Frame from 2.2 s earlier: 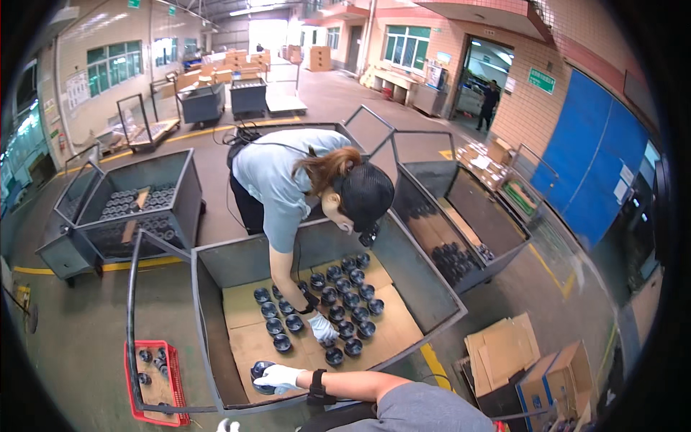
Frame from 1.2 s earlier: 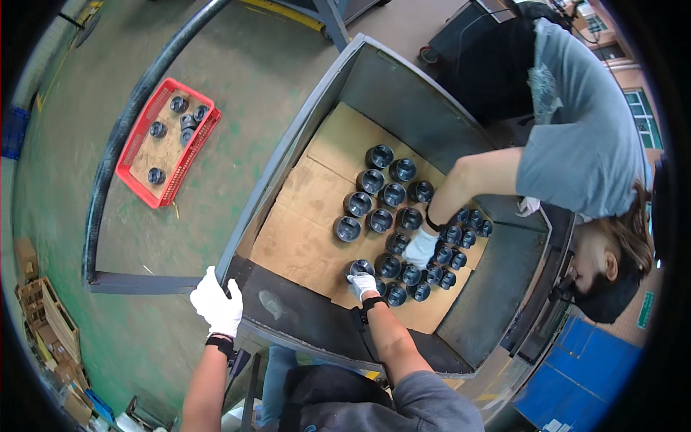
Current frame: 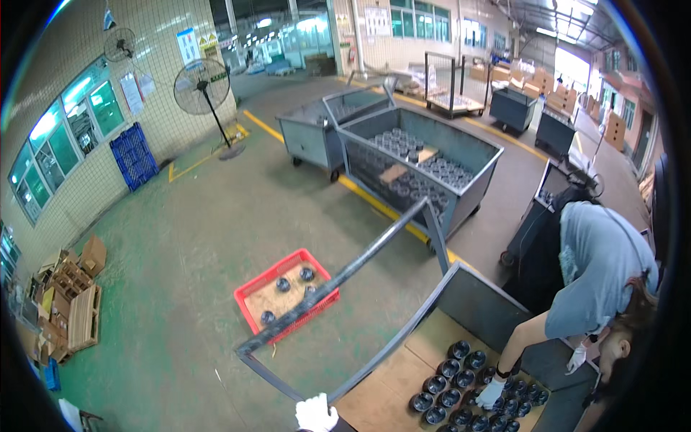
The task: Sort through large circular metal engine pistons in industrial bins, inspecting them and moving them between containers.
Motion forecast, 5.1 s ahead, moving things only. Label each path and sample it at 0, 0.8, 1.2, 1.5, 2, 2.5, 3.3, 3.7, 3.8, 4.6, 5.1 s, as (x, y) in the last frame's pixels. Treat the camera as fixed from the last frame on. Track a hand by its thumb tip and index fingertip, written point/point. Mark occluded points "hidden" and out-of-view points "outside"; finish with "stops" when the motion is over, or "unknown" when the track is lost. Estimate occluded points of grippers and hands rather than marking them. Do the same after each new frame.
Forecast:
left hand: (330, 406)/(323, 403) (320, 418)/(322, 406) outside outside outside outside (543, 411)/(543, 404) (557, 395)/(555, 396) (553, 394)/(551, 397) (567, 386)/(564, 388) (571, 382)/(567, 385)

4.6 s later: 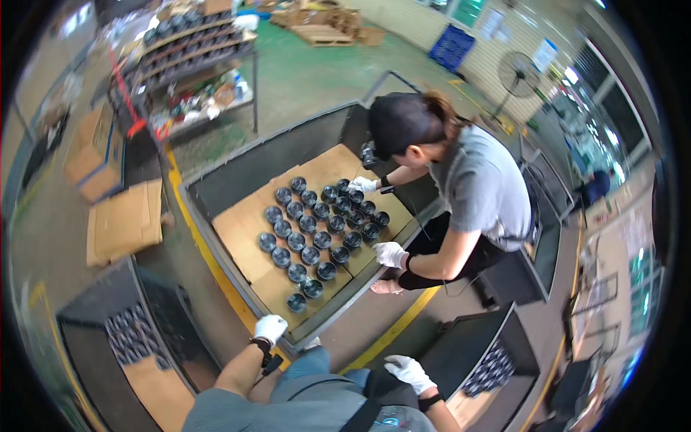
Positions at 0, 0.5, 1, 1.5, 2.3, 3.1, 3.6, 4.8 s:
pair of metal pistons: (273, 249) (273, 249) (273, 249) (276, 258) (236, 260) (441, 359) outside outside
pair of metal pistons: (304, 281) (304, 281) (308, 286) (306, 288) (298, 271) (466, 409) outside outside
left hand: (284, 322)/(281, 325) (295, 309)/(289, 315) (292, 289)/(286, 291) (282, 256)/(272, 253) (237, 260)/(236, 256) (439, 354)/(444, 355) outside outside
right hand: (384, 366)/(385, 359) (330, 285)/(326, 283) (308, 293)/(305, 288) (306, 297)/(303, 293) (292, 273)/(288, 276) (464, 403)/(461, 406) outside outside

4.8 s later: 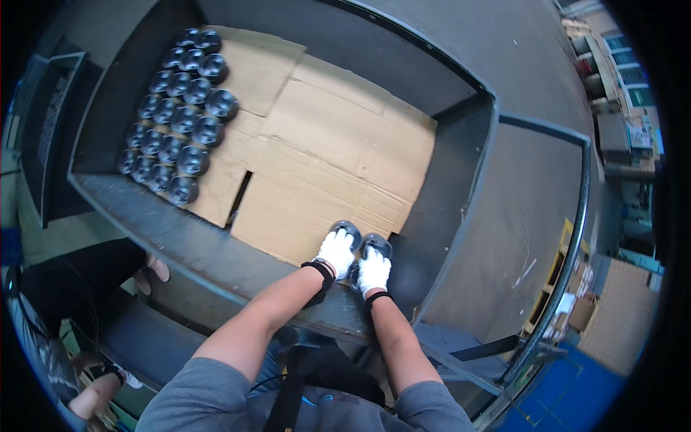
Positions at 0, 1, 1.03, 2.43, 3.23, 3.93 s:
pair of metal pistons: (207, 394) (207, 394) (207, 394) outside (184, 421) (266, 201)
pair of metal pistons: (205, 375) (205, 375) (205, 375) (209, 396) (159, 382) (318, 230)
left hand: (353, 255)/(353, 245) (228, 428)/(227, 422) (226, 426)/(226, 420) outside (185, 418)/(180, 415) (276, 199)/(274, 193)
right hand: (367, 261)/(372, 249) (192, 409)/(191, 410) (194, 407)/(193, 408) (216, 393)/(217, 392) (163, 372)/(169, 364) (311, 224)/(314, 218)

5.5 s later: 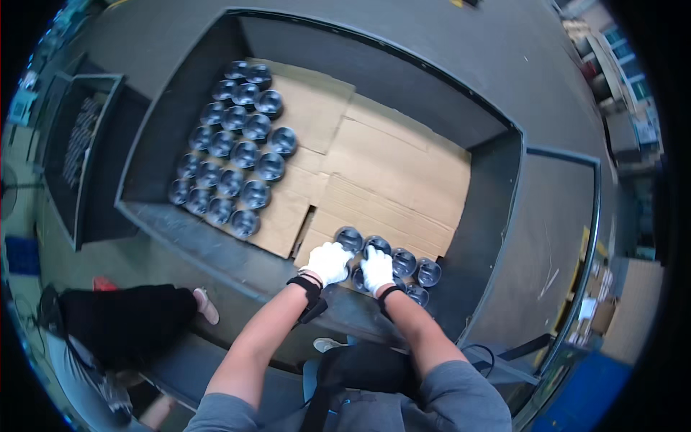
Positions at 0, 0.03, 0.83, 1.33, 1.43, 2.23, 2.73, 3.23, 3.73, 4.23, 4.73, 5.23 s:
pair of metal pistons: (228, 417) (228, 417) (228, 417) (228, 417) (228, 417) (242, 413) outside outside (283, 431) (285, 373) (383, 217) (397, 222)
pair of metal pistons: (227, 399) (227, 399) (227, 399) (227, 399) (227, 391) (232, 387) (232, 403) outside (359, 386) (446, 215) (434, 233) (430, 232)
left hand: (344, 265)/(346, 256) (342, 265)/(345, 255) outside outside outside (245, 408)/(247, 408) outside outside outside (285, 386)/(284, 377) (388, 227)/(388, 217) (405, 222)/(402, 217)
right hand: (363, 263)/(365, 253) (363, 262)/(365, 254) outside (237, 391)/(236, 387) (237, 384)/(234, 382) (241, 377)/(243, 381) (240, 401)/(241, 398) outside (348, 387)/(350, 378) (434, 215)/(435, 212) (427, 229)/(429, 222) (422, 230)/(422, 222)

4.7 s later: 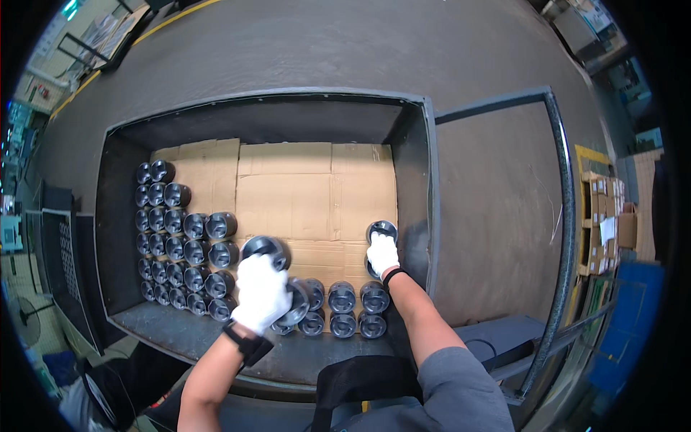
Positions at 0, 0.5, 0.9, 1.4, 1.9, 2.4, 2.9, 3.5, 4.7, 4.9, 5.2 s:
pair of metal pistons: (276, 281) (334, 254) (340, 253) stops
pair of metal pistons: outside outside outside outside outside outside outside (247, 431) (249, 427) outside outside
dark metal piston: outside outside outside outside outside outside outside (319, 416) outside outside outside
left hand: (285, 288)/(282, 279) (341, 252)/(338, 246) (348, 251)/(345, 244) (318, 287)/(320, 267) outside outside outside (322, 418)/(324, 416) outside outside outside
right hand: (373, 246)/(375, 238) (365, 251)/(365, 242) (367, 256)/(368, 244) (373, 249)/(374, 237) (300, 404)/(289, 400) outside outside (248, 420)/(249, 419) (254, 425)/(253, 417) (254, 428)/(249, 426) outside

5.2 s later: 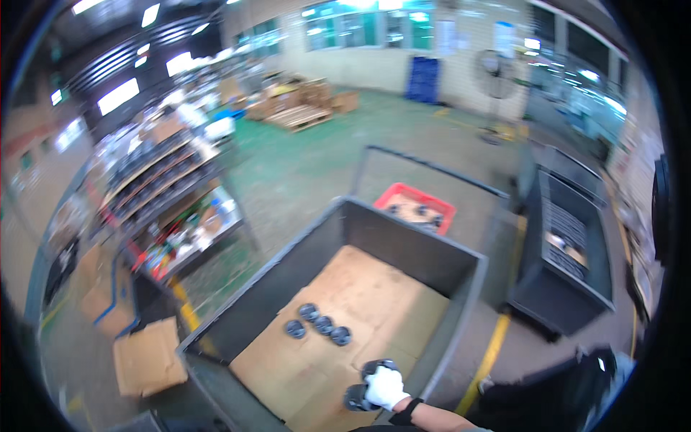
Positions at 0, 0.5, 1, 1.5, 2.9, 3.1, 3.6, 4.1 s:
pair of metal pistons: (370, 387) outside hidden hidden hidden hidden hidden hidden
right hand: (367, 387)/(371, 384) outside unknown

